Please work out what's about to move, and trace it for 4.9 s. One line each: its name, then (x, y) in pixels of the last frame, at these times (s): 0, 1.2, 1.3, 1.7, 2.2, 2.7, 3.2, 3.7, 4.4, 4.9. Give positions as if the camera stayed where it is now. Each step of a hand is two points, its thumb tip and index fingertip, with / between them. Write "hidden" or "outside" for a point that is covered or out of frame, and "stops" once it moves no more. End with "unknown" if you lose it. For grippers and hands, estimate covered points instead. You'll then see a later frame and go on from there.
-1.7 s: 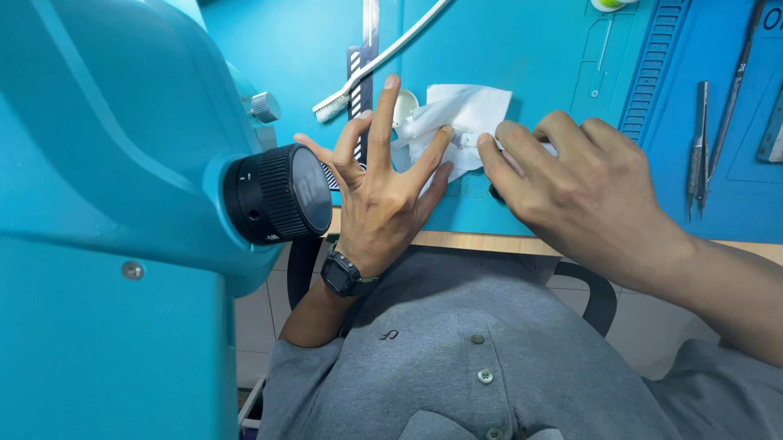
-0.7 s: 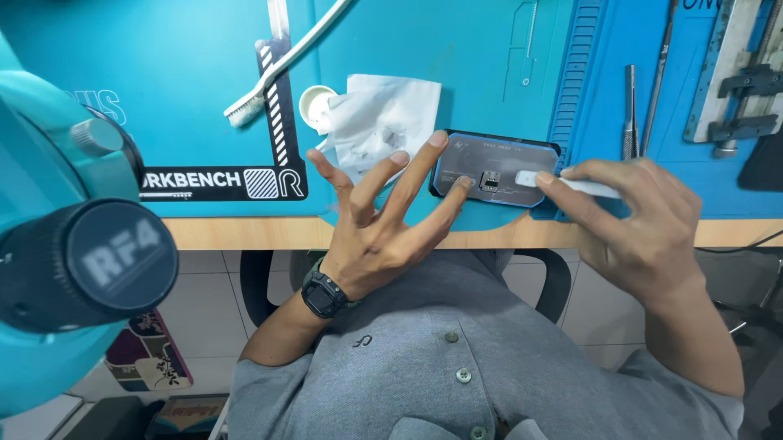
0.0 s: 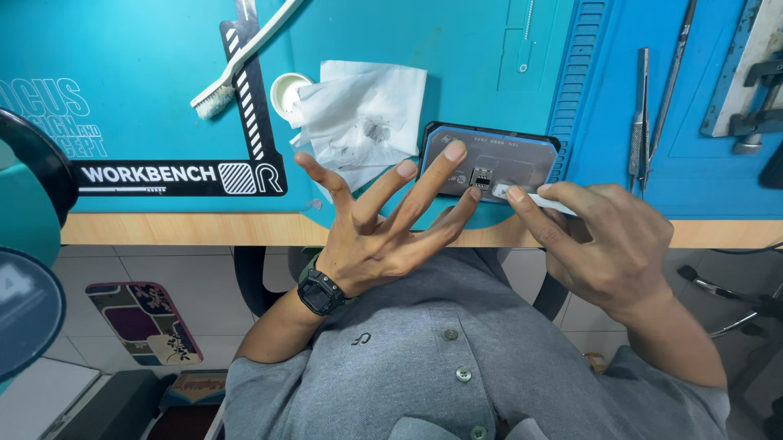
white flat scraper tool: (541, 200) (536, 199) (538, 201) (541, 198) (537, 197) (561, 205) (514, 244) (486, 234) (482, 253) (503, 238)
left hand: (476, 199)/(479, 192) (480, 192)/(483, 191) (480, 192)/(483, 192) (479, 192)/(478, 198) (480, 193)/(479, 196) (478, 192)/(479, 198) (500, 219)/(480, 196) (472, 195)/(478, 199) (478, 206)/(479, 198) (498, 233)/(479, 201)
right hand: (558, 193)/(511, 194) (542, 201)/(506, 196) (546, 200)/(509, 196) (559, 191)/(512, 193) (548, 195)/(505, 192) (532, 216)/(520, 194) (506, 224)/(489, 186) (445, 239)/(494, 166) (434, 260)/(493, 185) (473, 261)/(496, 190)

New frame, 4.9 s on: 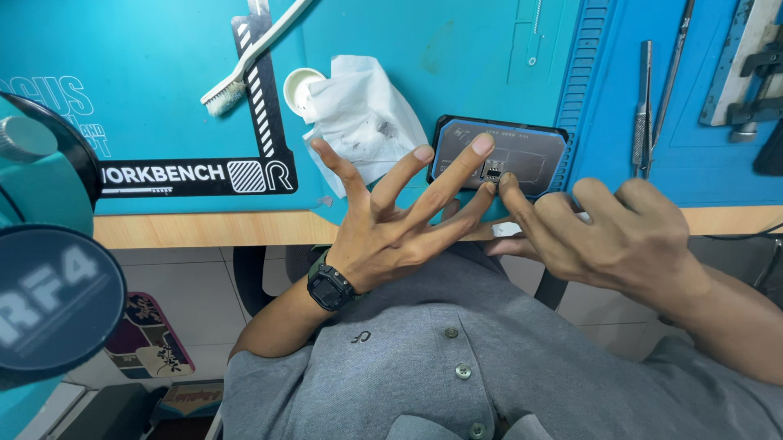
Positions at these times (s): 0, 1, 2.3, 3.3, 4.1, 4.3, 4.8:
white flat scraper tool: (514, 229) (533, 206) (520, 250) (549, 197) (540, 197) (537, 197) (555, 204)
left hand: (510, 223)/(490, 191) (494, 195)/(487, 192) stops
right hand: (484, 252)/(506, 181) (504, 247)/(507, 157) (478, 273)/(498, 181) (548, 195)/(519, 191) (539, 195)/(503, 188) (530, 198)/(499, 182) (527, 201)/(508, 178)

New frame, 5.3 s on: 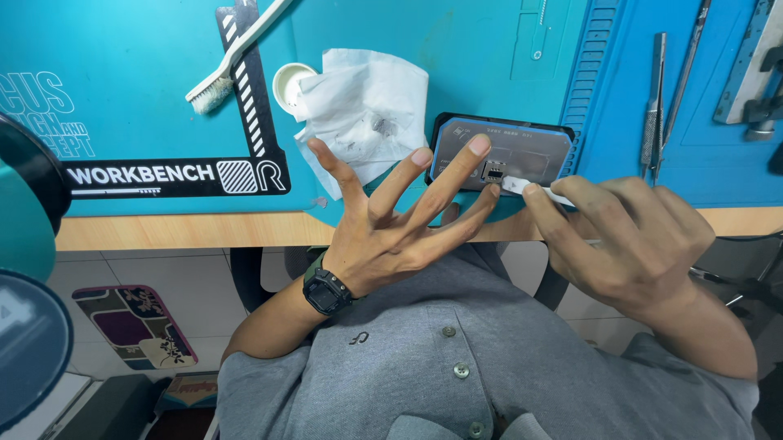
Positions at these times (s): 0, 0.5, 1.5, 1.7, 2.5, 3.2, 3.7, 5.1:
white flat scraper tool: (552, 196) (548, 195) (505, 261) (498, 251) (497, 258) (502, 249) (503, 253) (550, 230)
left hand: (490, 188)/(496, 188) (493, 190)/(494, 188) (491, 192)/(496, 192) (493, 200)/(499, 192) (493, 207)/(505, 186) (489, 202)/(504, 186) (498, 211)/(502, 186) (491, 192)/(495, 193)
right hand: (543, 202)/(524, 190) (543, 196)/(521, 192) (475, 266)/(505, 184) (453, 259)/(506, 176) (436, 277)/(504, 184) (438, 276)/(509, 175) (440, 275)/(508, 177) (530, 260)/(505, 178)

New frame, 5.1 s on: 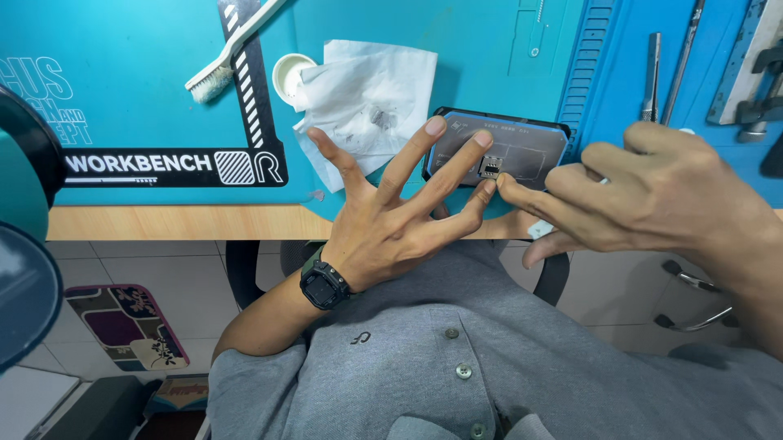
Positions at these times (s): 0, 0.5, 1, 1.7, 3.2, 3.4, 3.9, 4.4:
white flat scraper tool: (547, 226) (554, 211) (557, 235) (572, 227) (644, 174) (644, 145) (437, 129) (418, 127)
left hand: (489, 187)/(493, 188) (486, 186)/(488, 192) (489, 186)/(493, 189) (488, 184)/(492, 189) (485, 187)/(487, 189) (485, 199)/(490, 191) (376, 135)/(369, 114) (366, 123)/(360, 102)
right hand: (526, 256)/(502, 174) (528, 250)/(510, 160) (527, 279)/(500, 181) (537, 277)/(511, 187) (630, 186)/(653, 132) (648, 174)/(657, 152) (433, 125)/(431, 126) (429, 114)/(416, 121)

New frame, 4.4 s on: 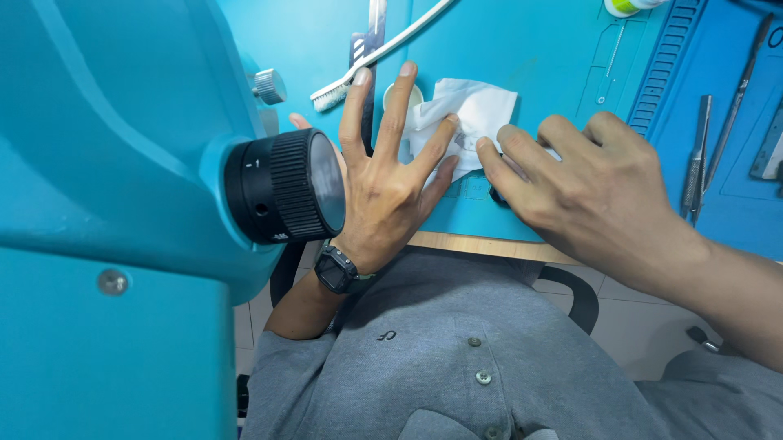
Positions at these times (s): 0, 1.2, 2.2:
white flat scraper tool: (500, 147) (615, 202) (624, 198)
left hand: (451, 140)/(452, 122) (540, 182)/(561, 172) (543, 190)/(562, 175)
right hand: (513, 137)/(499, 142) (622, 196)/(579, 189) (611, 196)/(582, 187)

